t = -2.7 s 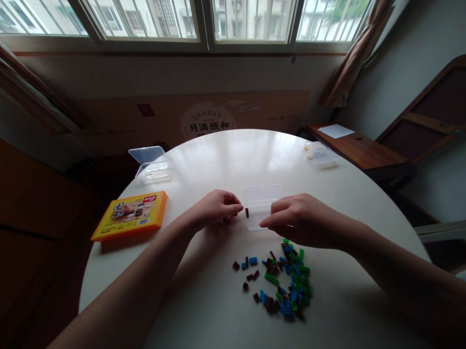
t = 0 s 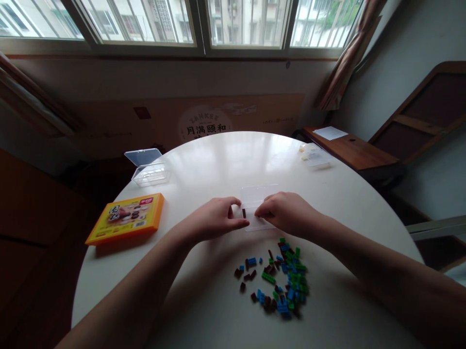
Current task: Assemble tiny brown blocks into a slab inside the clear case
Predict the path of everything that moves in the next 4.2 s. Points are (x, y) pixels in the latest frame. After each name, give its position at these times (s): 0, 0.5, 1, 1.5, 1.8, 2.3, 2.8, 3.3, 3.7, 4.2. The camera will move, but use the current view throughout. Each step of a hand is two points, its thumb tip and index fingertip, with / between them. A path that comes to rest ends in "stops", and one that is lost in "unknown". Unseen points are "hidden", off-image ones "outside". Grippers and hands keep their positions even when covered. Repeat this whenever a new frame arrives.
right hand: (262, 215)/(256, 220) (261, 213)/(252, 215) (258, 213)/(250, 215) (255, 212)/(247, 213) (255, 212)/(246, 212) (256, 211)/(244, 212) (254, 212)/(244, 214) (253, 213)/(244, 213) (255, 212)/(244, 212) (255, 214)/(247, 216)

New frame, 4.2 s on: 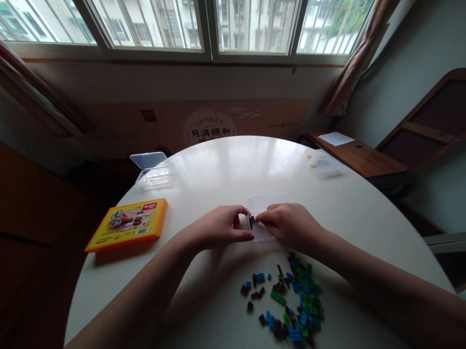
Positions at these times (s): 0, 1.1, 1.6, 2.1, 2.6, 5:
left hand: (254, 238)/(251, 221) (253, 232)/(238, 229) (251, 239)/(232, 233) (251, 241)/(230, 234) (249, 244)/(228, 236) (242, 284)/(231, 278)
right hand: (263, 223)/(254, 225) (296, 274)/(308, 286) (294, 283)/(308, 291) (298, 278)/(308, 287) (312, 256)/(306, 267) unknown

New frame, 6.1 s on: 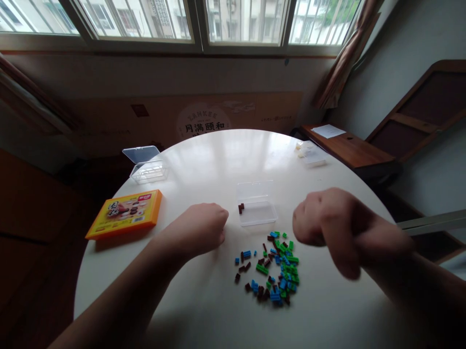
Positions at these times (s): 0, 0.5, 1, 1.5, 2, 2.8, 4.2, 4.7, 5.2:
tiny brown block: hidden (231, 218) (243, 211) (249, 214) (247, 214) (241, 211) stops
left hand: (220, 233)/(218, 234) (230, 221)/(230, 222) (242, 215)/(243, 214) (237, 214)/(231, 214) (238, 227)/(235, 206) stops
right hand: (349, 262)/(359, 278) (307, 206)/(299, 213) (273, 212)/(262, 216) (266, 213)/(252, 216) (259, 213)/(246, 216) (254, 212)/(243, 216) (252, 211)/(238, 213) (254, 207)/(242, 207) (247, 211)/(244, 211)

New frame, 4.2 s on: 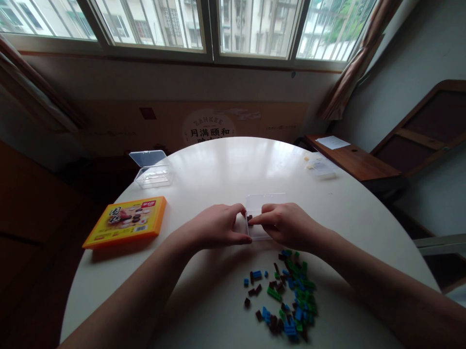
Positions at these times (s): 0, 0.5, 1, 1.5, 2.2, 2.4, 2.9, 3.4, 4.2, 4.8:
tiny brown block: hidden hidden hidden hidden hidden hidden hidden hidden (284, 290) (268, 223)
left hand: (251, 241)/(246, 220) (251, 242)/(247, 220) (251, 241)/(247, 220) (251, 241)/(247, 220) (248, 243)/(240, 224) (244, 255)/(229, 245) (254, 270)/(233, 265) (250, 266)/(233, 264) (249, 258)/(229, 257) (246, 246)/(225, 248)
right hand: (263, 224)/(248, 226) (265, 220)/(252, 219) (257, 223)/(254, 224) (257, 224)/(253, 224) (264, 221)/(260, 222) (277, 235)/(272, 236) (302, 265)/(305, 277) (293, 279)/(298, 290) (293, 281)/(302, 290) (273, 224)/(268, 226)

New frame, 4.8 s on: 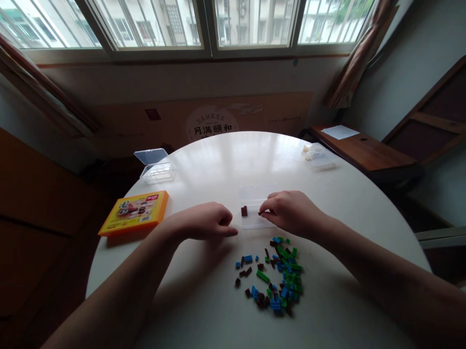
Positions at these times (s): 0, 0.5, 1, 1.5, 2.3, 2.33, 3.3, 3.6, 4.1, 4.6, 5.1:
tiny brown block: (260, 213) (259, 213) (255, 212) (251, 210) (248, 208) stops
left hand: (238, 234)/(219, 235) (239, 233)/(221, 236) (241, 219)/(226, 221) (245, 221)/(239, 206) (244, 228)/(240, 211) stops
right hand: (264, 214)/(261, 216) (267, 211)/(258, 214) (266, 212)/(254, 213) (261, 211)/(250, 210) (259, 211)/(247, 208) (259, 211)/(247, 209) (259, 211)/(249, 209) (260, 211)/(249, 209) (259, 212)/(248, 211) (260, 212)/(249, 211) (257, 215)/(246, 218)

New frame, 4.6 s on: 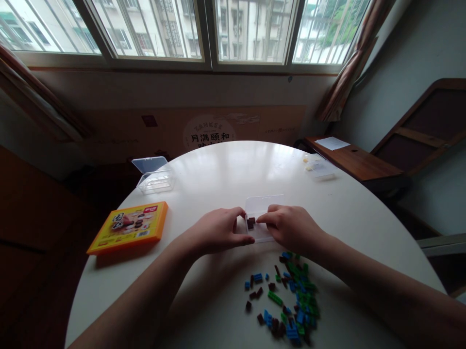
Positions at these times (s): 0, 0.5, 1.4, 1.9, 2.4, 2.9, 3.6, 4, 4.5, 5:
tiny brown block: (282, 260) (282, 260) (283, 259) (284, 259) (279, 255) (275, 257) (272, 259) (271, 258) (268, 226) (264, 223)
right hand: (268, 224)/(256, 223) (265, 228)/(253, 230) (297, 257)/(287, 269) (296, 251)/(288, 261) (289, 255)/(286, 261) (286, 256)/(284, 264) (281, 258)/(291, 265) (281, 260)/(292, 266) (274, 230)/(270, 229) (271, 223)/(265, 224)

